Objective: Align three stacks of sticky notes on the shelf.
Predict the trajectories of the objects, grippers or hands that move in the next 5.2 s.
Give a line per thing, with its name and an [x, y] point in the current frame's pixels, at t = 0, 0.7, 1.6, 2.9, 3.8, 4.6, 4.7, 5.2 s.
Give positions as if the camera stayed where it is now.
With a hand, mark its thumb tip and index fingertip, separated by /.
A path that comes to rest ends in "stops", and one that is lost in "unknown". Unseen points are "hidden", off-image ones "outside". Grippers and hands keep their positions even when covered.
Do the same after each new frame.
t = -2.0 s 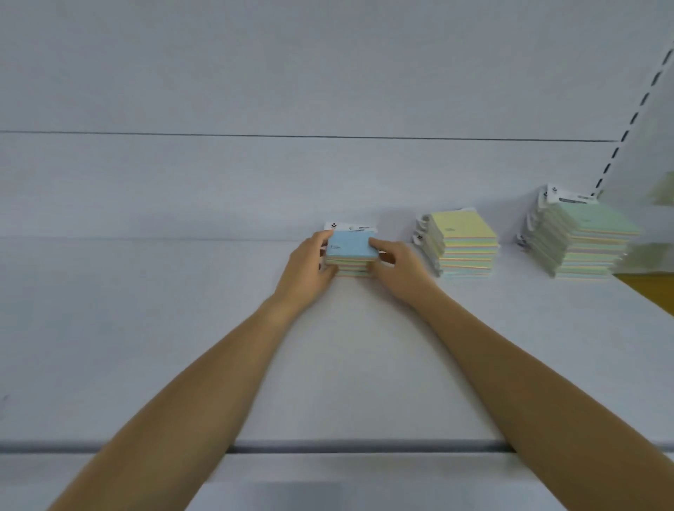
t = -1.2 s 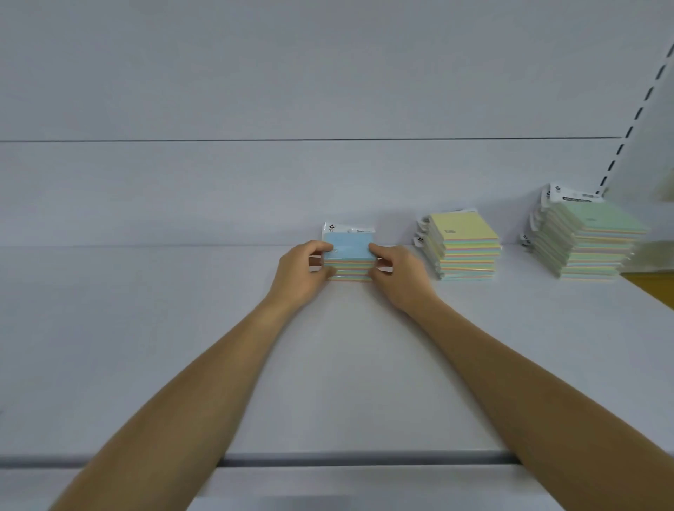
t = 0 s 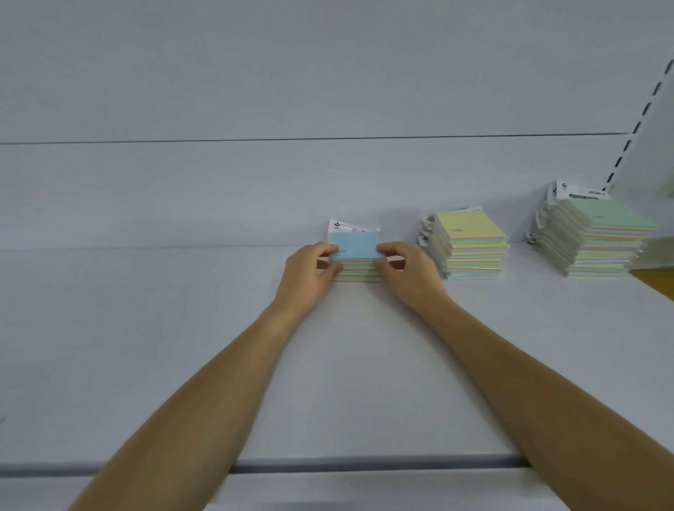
left hand: [337, 261]/[335, 246] [337, 262]/[328, 236] [468, 268]/[438, 247] [461, 267]/[449, 244] [460, 253]/[444, 243] [461, 250]/[446, 229] [460, 250]/[446, 229] [452, 240]/[444, 231]
right hand: [378, 259]/[376, 247] [383, 245]/[383, 216] [495, 264]/[485, 242] [506, 263]/[490, 247] [495, 256]/[494, 240] [502, 250]/[495, 242] [502, 249]/[495, 244] [507, 242]/[499, 230]

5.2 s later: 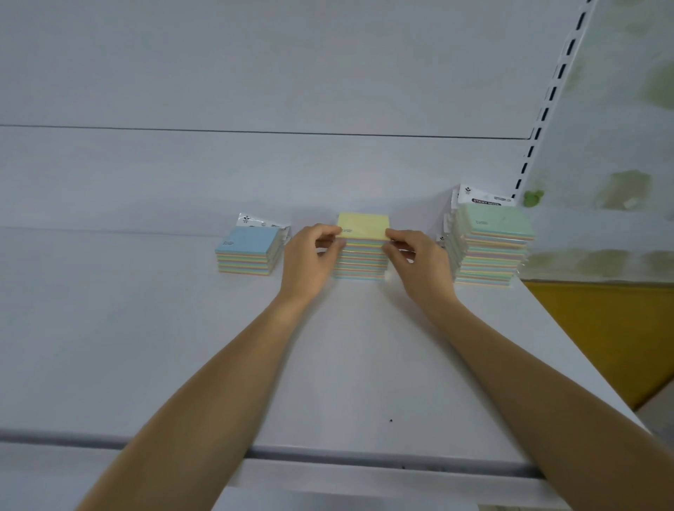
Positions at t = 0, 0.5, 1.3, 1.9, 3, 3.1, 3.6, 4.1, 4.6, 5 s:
left hand: [336, 238]/[333, 228] [339, 245]/[330, 223] [340, 269]/[331, 248] [458, 250]/[439, 220] [469, 283]/[449, 259] [465, 282]/[449, 260] [468, 265]/[453, 246] [467, 267]/[452, 251] [469, 256]/[453, 243] [467, 247]/[450, 232]
right hand: [388, 243]/[387, 230] [389, 243]/[394, 220] [382, 271]/[387, 240] [532, 230]/[550, 204] [517, 277]/[512, 255] [518, 276]/[513, 254] [514, 269]/[516, 247] [518, 264]/[503, 250] [523, 252]/[519, 239] [524, 250]/[525, 236]

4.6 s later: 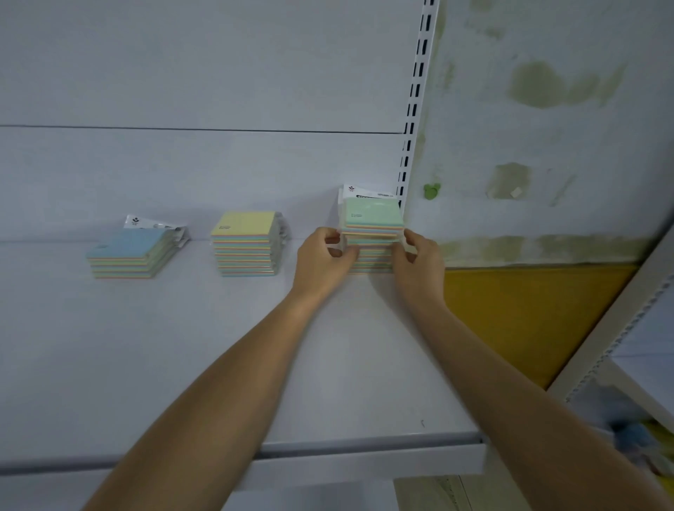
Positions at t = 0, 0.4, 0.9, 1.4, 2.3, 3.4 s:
left hand: [352, 246]/[340, 235] [349, 237]/[337, 224] [348, 230]/[344, 215] [354, 225]/[343, 208] [347, 229]/[346, 206] [355, 254]/[351, 237]
right hand: [398, 239]/[399, 227] [401, 238]/[405, 225] [395, 227]/[401, 212] [394, 228]/[409, 204] [397, 232]/[404, 204] [387, 256]/[379, 240]

